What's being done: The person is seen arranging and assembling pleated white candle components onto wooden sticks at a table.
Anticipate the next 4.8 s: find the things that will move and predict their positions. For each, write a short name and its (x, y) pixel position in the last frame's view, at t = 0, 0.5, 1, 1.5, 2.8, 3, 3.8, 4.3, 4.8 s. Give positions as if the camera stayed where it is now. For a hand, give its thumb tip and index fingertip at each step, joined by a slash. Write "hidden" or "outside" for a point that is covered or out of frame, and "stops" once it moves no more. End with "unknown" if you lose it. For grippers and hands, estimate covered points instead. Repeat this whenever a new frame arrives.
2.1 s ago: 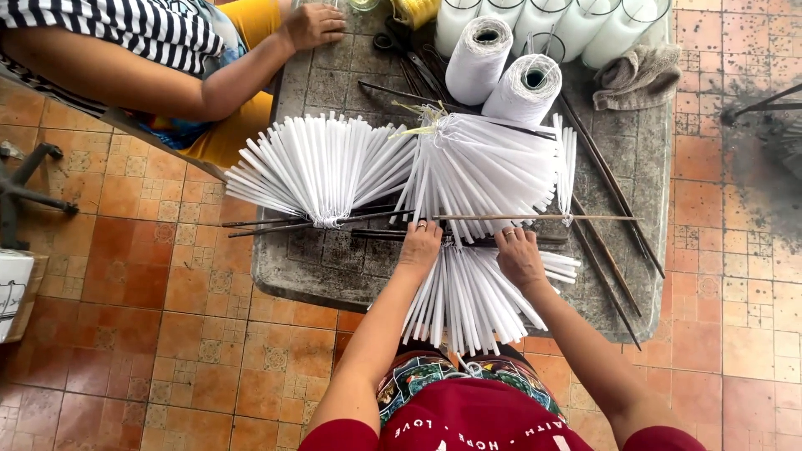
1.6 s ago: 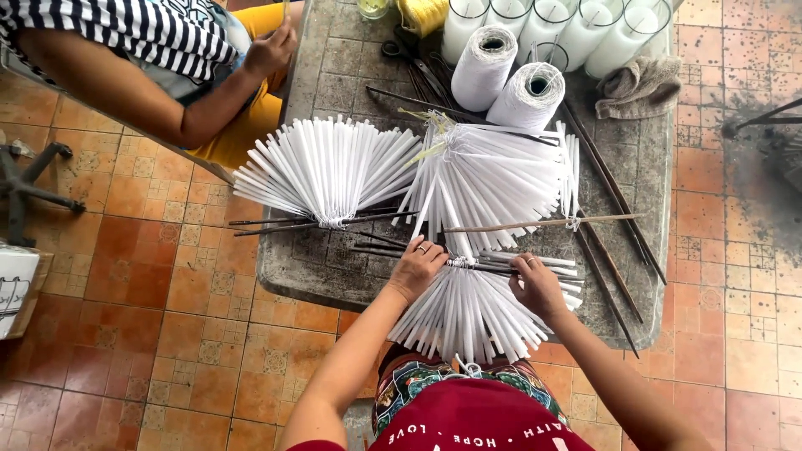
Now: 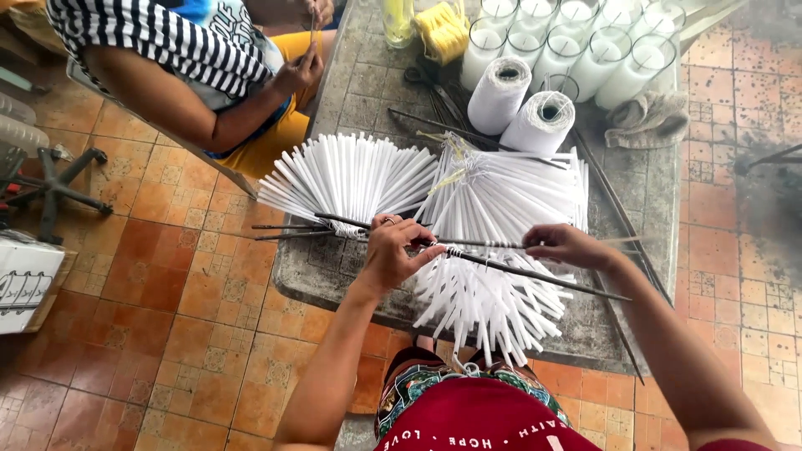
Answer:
dark wooden stick with white candles: (466, 257) (504, 168) (448, 165) (430, 200) (414, 245) (409, 248) (385, 251) (350, 276) (363, 231)
dark wooden stick with white candles: (501, 246) (558, 164) (576, 53) (567, 72) (560, 183) (560, 186) (560, 186) (568, 182) (574, 179)
left hand: (446, 249)/(433, 243) (416, 187)/(406, 174) (389, 188)/(381, 180) (382, 213)/(369, 209) (387, 261)/(368, 259) (384, 265)/(366, 263) (366, 268)/(348, 267) (362, 269)/(347, 279) (373, 226)/(359, 233)
right hand: (527, 253)/(521, 248) (612, 199)/(607, 188) (641, 108)/(642, 91) (631, 95)/(641, 83) (612, 191)/(618, 183) (609, 195)/(615, 187) (613, 204)/(617, 190) (610, 209)/(614, 194) (616, 202)/(625, 191)

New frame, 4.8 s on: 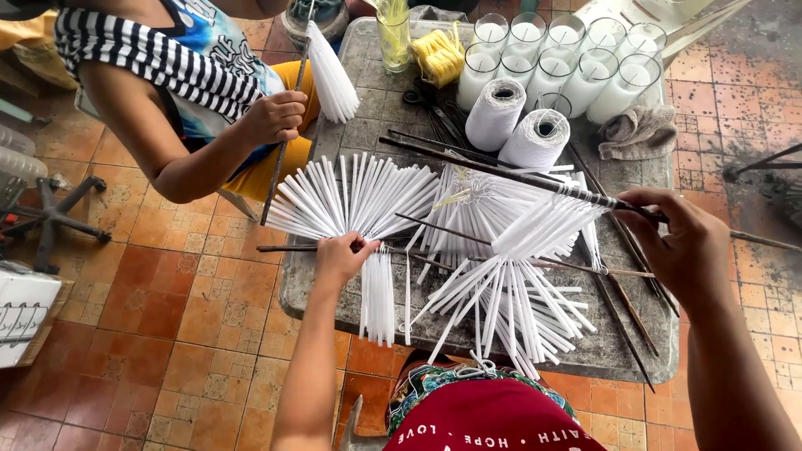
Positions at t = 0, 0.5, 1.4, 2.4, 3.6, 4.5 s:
dark wooden stick with white candles: (370, 249) (393, 232) (402, 244) (402, 244) (381, 240) (477, 267)
dark wooden stick with white candles: (576, 193) (586, 186) (545, 228) (518, 243) (538, 216) (547, 223)
left hand: (380, 244)/(366, 252) (406, 227)/(401, 215) (512, 252)/(502, 234) (516, 259)/(500, 252) (355, 253)/(368, 238) (444, 259)/(429, 249)
right hand: (618, 213)/(626, 202) (634, 208)/(643, 194) (595, 239)/(592, 226) (568, 249)/(565, 236) (581, 259)/(586, 243) (573, 258)/(568, 252)

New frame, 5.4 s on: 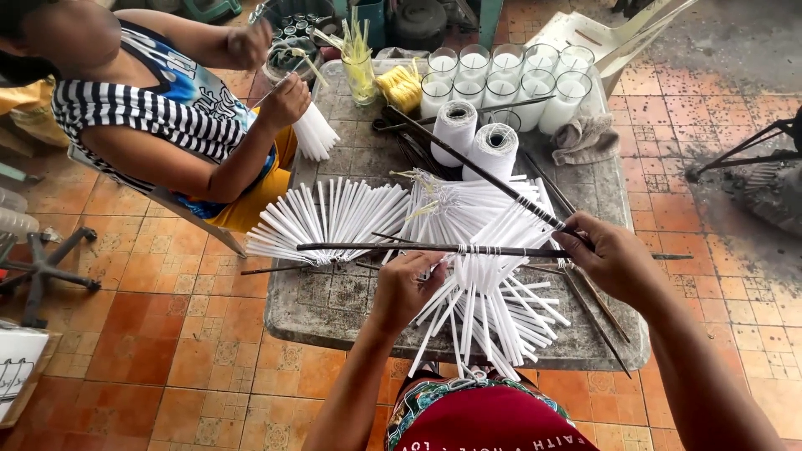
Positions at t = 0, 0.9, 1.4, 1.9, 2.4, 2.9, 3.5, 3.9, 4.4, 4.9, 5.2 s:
dark wooden stick with white candles: (482, 251) (488, 253) (483, 249) (480, 251) (478, 250) (476, 270) (411, 286) (400, 271) (403, 264) (485, 254) (513, 219)
dark wooden stick with white candles: (526, 204) (528, 206) (525, 202) (524, 203) (520, 206) (523, 225) (546, 194) (539, 212) (522, 221) (510, 252) (527, 268)
left hand: (444, 265)/(444, 254) (450, 265)/(446, 257) (461, 262)/(448, 268) (462, 264)/(457, 263) (470, 267)/(462, 256) (452, 292)/(441, 277) (379, 302)/(371, 299) (371, 292)/(354, 296) (384, 279)/(366, 281) (447, 279)/(439, 278) (451, 277)/(446, 275)
right hand: (555, 240)/(563, 248) (557, 240)/(566, 253) (555, 237)/(565, 248) (551, 236)/(562, 247) (552, 236)/(550, 238) (545, 247)/(543, 236) (594, 202)/(594, 191) (586, 215)/(583, 207) (565, 223)/(556, 206) (502, 262)/(498, 255) (596, 291)/(595, 276)

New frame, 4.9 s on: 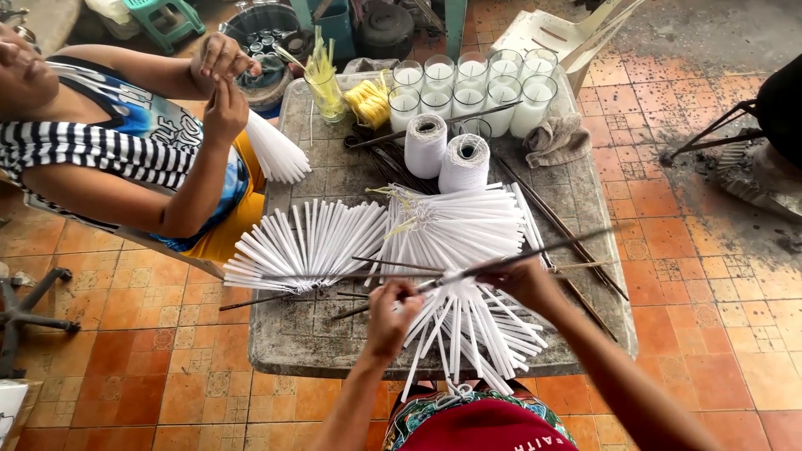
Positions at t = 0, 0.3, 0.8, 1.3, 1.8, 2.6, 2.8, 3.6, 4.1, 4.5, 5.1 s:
dark wooden stick with white candles: (457, 276) (477, 243) (423, 247) (421, 250) (417, 240) (378, 249) (327, 266) (286, 279) (307, 267) (310, 269) (327, 270)
dark wooden stick with white candles: (482, 271) (504, 279) (578, 244) (617, 328) (606, 324) (579, 306) stops
thin brown stick with white candles: (458, 271) (458, 271) (458, 271) (458, 271) (458, 271) (458, 275) (458, 268) (467, 257) (429, 269) (429, 275) (441, 288)
left hand: (423, 301)/(415, 301) (425, 302)/(420, 300) (394, 303)/(392, 300) (390, 313)/(389, 308) (389, 309)/(385, 304) (359, 317)/(355, 311) (324, 324)/(324, 315) (299, 320)/(307, 285) (299, 285)/(323, 317) (304, 291)/(325, 324) (322, 298)/(342, 333)
right hand: (477, 279)/(472, 273) (574, 297)/(572, 282) (590, 275)/(592, 267) (655, 398)/(652, 378) (613, 345)/(610, 331) (488, 278)/(488, 276) (488, 289)/(491, 290) (525, 265)/(523, 253) (494, 276)/(512, 276) (467, 272)/(471, 263) (478, 293)/(492, 301)

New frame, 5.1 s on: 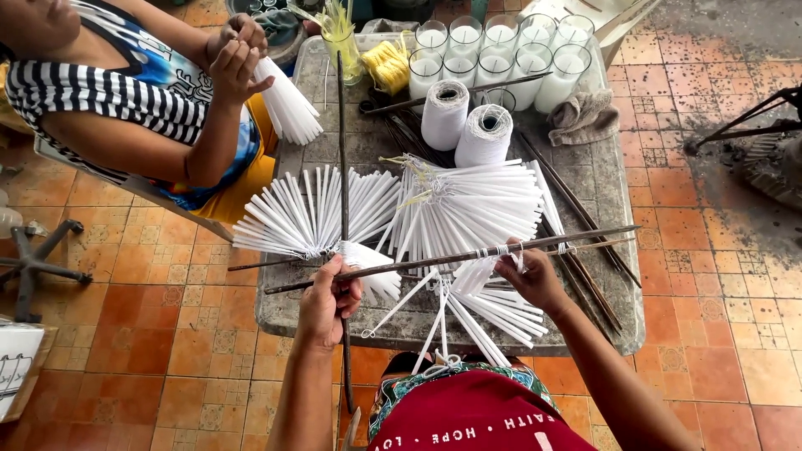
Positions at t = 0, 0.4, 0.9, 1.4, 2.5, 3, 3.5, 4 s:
dark wooden stick with white candles: (345, 232) (352, 228) (363, 227) (364, 232) (373, 233) (354, 234) (370, 238) (383, 244)
thin brown stick with white candles: (457, 258) (477, 255) (490, 263) (498, 268) (507, 266) (459, 258) (426, 271) (492, 232)
left hand: (338, 259)/(356, 296) (346, 259)/(365, 293) (356, 259)/(375, 296) (358, 259)/(377, 296) (365, 260)/(382, 297) (351, 261)/(368, 297) (365, 262)/(385, 294) (352, 295)/(354, 278)
right hand: (494, 266)/(509, 275) (515, 259)/(518, 252) (512, 266)/(527, 275) (506, 273)/(527, 279) (514, 272)/(519, 272) (536, 291)/(567, 279) (479, 270)/(478, 266) (543, 240)/(539, 222)

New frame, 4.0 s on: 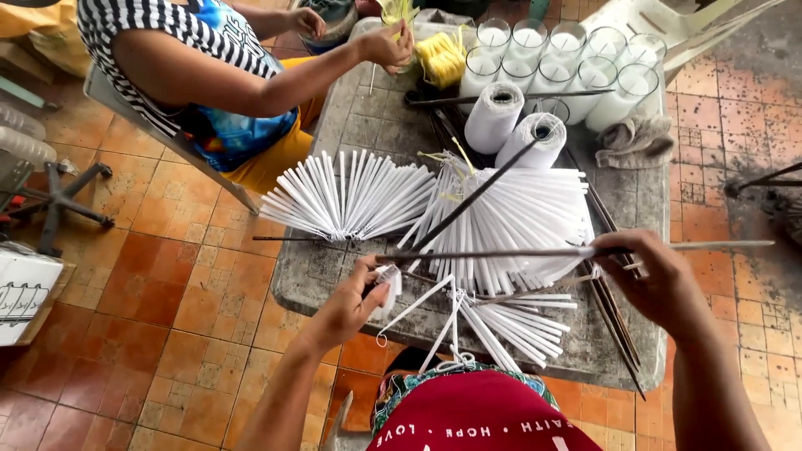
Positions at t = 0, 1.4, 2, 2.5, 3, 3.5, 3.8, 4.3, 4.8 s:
dark wooden stick with white candles: (426, 241) (421, 260) (512, 263) (566, 228) (510, 201) (526, 230) (546, 226) (502, 252) (480, 255)
thin brown stick with white candles: (570, 252) (564, 239) (545, 237) (665, 278) (633, 255) (626, 271) stops
single thin white candle: (416, 304) (416, 304) (416, 304) (416, 304) (416, 304) (467, 296) (507, 290) (596, 275) (603, 278)
left hand: (388, 287)/(391, 270) (401, 269)/(397, 260) (454, 290)/(450, 286) (476, 286)/(472, 283) (450, 277)/(450, 274) (461, 301)/(468, 287) (459, 303)/(466, 293) (463, 270)/(458, 261) (455, 269)/(446, 261)
right hand: (597, 264)/(598, 246) (617, 245)/(625, 239) (542, 264)/(545, 256) (651, 318)/(666, 316) (597, 283)/(608, 273) (446, 273)/(445, 267) (469, 244)/(468, 239) (615, 237)/(619, 210) (629, 238)/(631, 212)

